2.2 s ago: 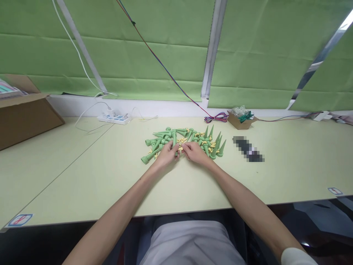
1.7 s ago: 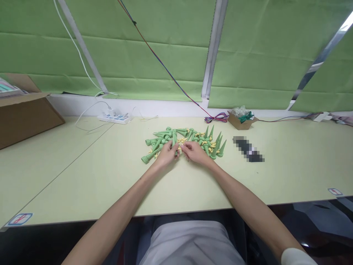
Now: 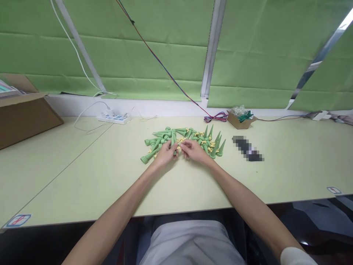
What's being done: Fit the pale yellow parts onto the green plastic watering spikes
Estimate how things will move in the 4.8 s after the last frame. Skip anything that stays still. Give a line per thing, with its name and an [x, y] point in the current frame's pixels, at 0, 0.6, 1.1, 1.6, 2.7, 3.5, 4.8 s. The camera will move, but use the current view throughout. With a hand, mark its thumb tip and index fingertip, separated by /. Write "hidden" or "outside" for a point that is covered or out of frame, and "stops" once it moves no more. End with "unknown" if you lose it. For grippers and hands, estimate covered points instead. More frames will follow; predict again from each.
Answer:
green plastic watering spike: [173, 141] [175, 142] [173, 141] [174, 142] [175, 142] [176, 142] [193, 149]
left hand: [181, 142]/[176, 148] [185, 144]/[177, 149] [181, 142]/[175, 148] [182, 143]/[178, 149] [182, 143]/[177, 149] [181, 145]/[175, 150] [186, 147]/[185, 151]
right hand: [178, 145]/[182, 150] [180, 145]/[184, 153] [177, 151]/[179, 150] [180, 151]/[183, 154] [180, 152]/[182, 153] [181, 152]/[184, 155] [192, 132]/[197, 142]

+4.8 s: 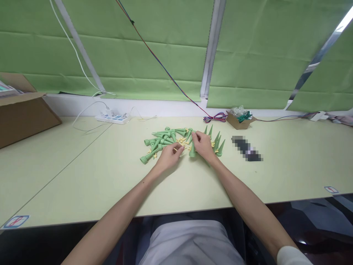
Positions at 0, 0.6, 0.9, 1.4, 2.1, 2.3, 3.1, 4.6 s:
green plastic watering spike: [192, 149] [198, 155] [198, 157] hidden hidden hidden hidden hidden
green plastic watering spike: [165, 142] [165, 142] [165, 142] [172, 144] [172, 145] [172, 145] [173, 147] [177, 161]
left hand: [186, 147]/[185, 151] [183, 151]/[184, 155] [183, 152]/[184, 156] [168, 149]/[171, 144] [164, 151]/[170, 147] [165, 150]/[170, 147] [172, 136]/[171, 144] [181, 153]/[178, 150]
right hand: [192, 132]/[196, 142] [193, 141]/[195, 144] [194, 144]/[193, 140] [184, 146]/[183, 146] [180, 154]/[179, 152] [179, 154]/[179, 153] [180, 154]/[176, 157] [183, 153]/[180, 153]

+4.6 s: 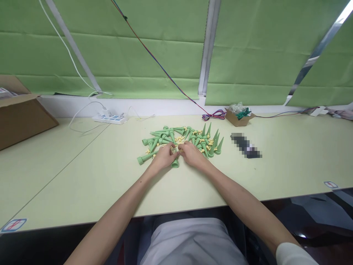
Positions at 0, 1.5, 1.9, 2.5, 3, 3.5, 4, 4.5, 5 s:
green plastic watering spike: [175, 160] [175, 160] [175, 160] [176, 160] [174, 153] [174, 148] stops
left hand: [179, 152]/[177, 149] [181, 146]/[180, 151] [180, 145]/[178, 150] [179, 156]/[171, 161] [179, 148]/[173, 154] [180, 143]/[176, 150] [178, 142]/[173, 148] stops
right hand: [182, 152]/[179, 152] [180, 143]/[181, 144] [180, 143]/[183, 147] [182, 141]/[184, 146] [181, 142]/[183, 147] [179, 144]/[180, 148] stops

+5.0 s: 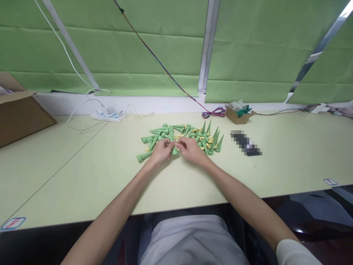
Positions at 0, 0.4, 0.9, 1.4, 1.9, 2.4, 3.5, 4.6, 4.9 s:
green plastic watering spike: [174, 146] [174, 145] [174, 143] [174, 136] [176, 141] [180, 147] [179, 143] stops
small pale yellow valve part: [176, 144] [176, 144] [178, 143] [180, 139] stops
left hand: [176, 141]/[171, 147] [176, 140]/[170, 146] [177, 139]/[170, 146] [170, 131]/[170, 141] [177, 139]/[179, 148] [182, 142]/[175, 150] [181, 140]/[180, 149] [180, 139]/[176, 140] [180, 135]/[180, 148]
right hand: [176, 144]/[180, 149] [177, 144]/[180, 149] [179, 143]/[181, 149] [182, 136]/[183, 142] [181, 137]/[181, 143] [182, 136]/[186, 144] [181, 135]/[182, 140] stops

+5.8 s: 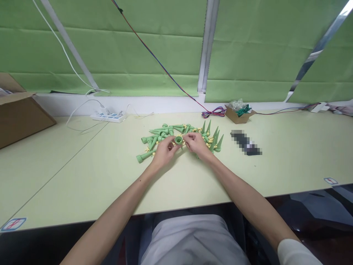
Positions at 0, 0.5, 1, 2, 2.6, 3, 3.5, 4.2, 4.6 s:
left hand: [182, 145]/[180, 142] [178, 136]/[179, 145] [182, 142]/[174, 149] [179, 138]/[177, 144] [183, 142]/[177, 147] [180, 145]/[180, 143] [179, 138]/[177, 144] [181, 139]/[175, 145] [183, 144]/[176, 149]

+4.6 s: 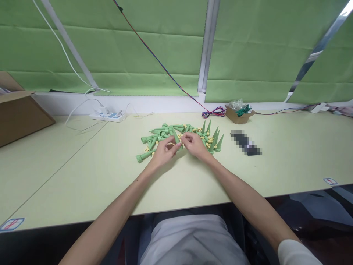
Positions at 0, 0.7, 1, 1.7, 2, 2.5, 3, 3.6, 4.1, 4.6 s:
left hand: [183, 144]/[176, 149] [182, 141]/[179, 136] [179, 135]/[178, 145] [183, 141]/[175, 145] [182, 144]/[179, 142] [178, 144]/[181, 140] [177, 134]/[177, 141] [181, 138]/[177, 143] [182, 142]/[177, 147] [181, 143]/[180, 141]

